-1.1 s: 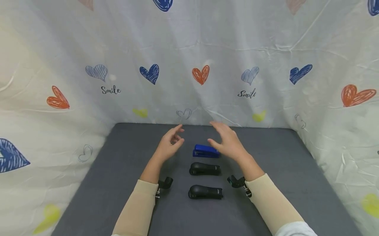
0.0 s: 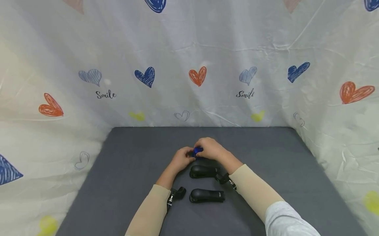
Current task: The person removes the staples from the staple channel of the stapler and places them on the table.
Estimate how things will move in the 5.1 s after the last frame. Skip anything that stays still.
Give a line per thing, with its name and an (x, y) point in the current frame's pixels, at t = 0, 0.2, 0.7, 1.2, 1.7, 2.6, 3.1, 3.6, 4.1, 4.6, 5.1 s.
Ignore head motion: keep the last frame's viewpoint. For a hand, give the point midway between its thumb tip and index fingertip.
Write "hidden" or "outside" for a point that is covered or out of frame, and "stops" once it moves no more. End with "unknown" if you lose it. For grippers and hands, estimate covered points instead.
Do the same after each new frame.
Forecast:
blue stapler: (198, 152) (201, 153) (209, 154) (211, 154) (214, 154) (216, 154) (215, 154) (216, 153) (208, 155) stops
right hand: (194, 151) (197, 148) (209, 141) (218, 140) (227, 141) (238, 145) (237, 145) (228, 140) (209, 150) (208, 154) (206, 152)

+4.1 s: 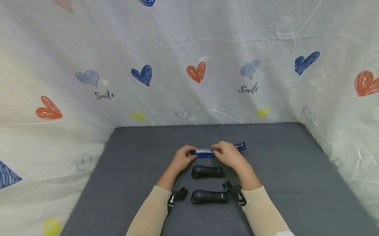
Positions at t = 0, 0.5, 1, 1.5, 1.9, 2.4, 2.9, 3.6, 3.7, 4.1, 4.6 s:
blue stapler: (210, 154) (209, 155) (207, 155) (208, 155) (208, 155) (213, 155) (217, 153) stops
silver staple strip: (208, 151) (207, 151) (207, 150) (207, 150) (207, 149) (209, 146) (222, 139) (240, 135) (243, 134) (253, 137) (252, 147)
right hand: (211, 150) (210, 153) (207, 152) (206, 149) (207, 148) (211, 145) (225, 138) (244, 134) (247, 134) (256, 137) (255, 146)

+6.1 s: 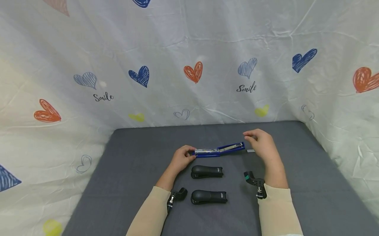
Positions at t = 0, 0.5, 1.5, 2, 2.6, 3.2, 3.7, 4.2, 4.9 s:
blue stapler: (218, 152) (218, 152) (227, 149) (225, 150) (226, 150) (212, 153) (217, 152) stops
silver staple strip: (199, 151) (199, 151) (198, 150) (197, 150) (197, 149) (201, 142) (217, 134) (235, 132) (261, 134)
right hand: (244, 136) (217, 139) (200, 153) (198, 149) (197, 148) (203, 142) (219, 134) (238, 131) (265, 134)

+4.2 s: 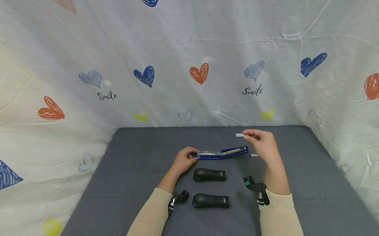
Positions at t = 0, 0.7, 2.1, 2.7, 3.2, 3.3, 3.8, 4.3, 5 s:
black stapler: (210, 175) (210, 175) (210, 175) (210, 175) (210, 175) (210, 175) (210, 175) (195, 176) (198, 176)
silver staple strip: (240, 135) (266, 138) (267, 155) stops
left hand: (197, 155) (197, 155) (197, 155) (197, 155) (197, 155) (197, 155) (197, 155) (196, 154) (196, 178)
right hand: (243, 134) (270, 138) (272, 152) (257, 139) (227, 145) (221, 149) (197, 169) (195, 174) (194, 176)

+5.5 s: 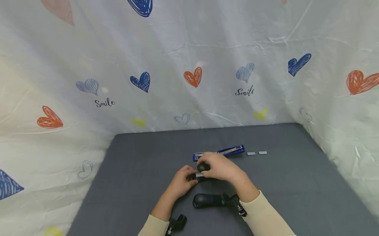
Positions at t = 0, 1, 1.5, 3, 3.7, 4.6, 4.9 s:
black stapler: (203, 172) (219, 175) (220, 174) (210, 175) (209, 176) (212, 177) (219, 175)
right hand: (199, 169) (237, 164) (243, 168) (211, 174) (209, 175) (207, 170) (212, 166)

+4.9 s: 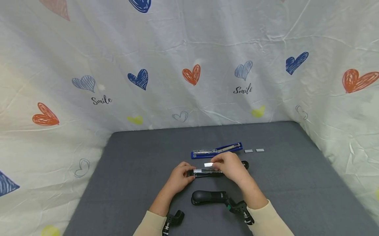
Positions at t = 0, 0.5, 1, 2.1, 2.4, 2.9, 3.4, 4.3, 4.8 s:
black stapler: (217, 173) (218, 171) (219, 171) (219, 171) (219, 171) (219, 172) (219, 172) (213, 173) (231, 168)
silver staple strip: (208, 165) (222, 158) (238, 154) (253, 165) stops
right hand: (210, 164) (225, 157) (241, 154) (257, 166) (256, 168) (256, 158) (243, 147) (206, 164) (200, 175)

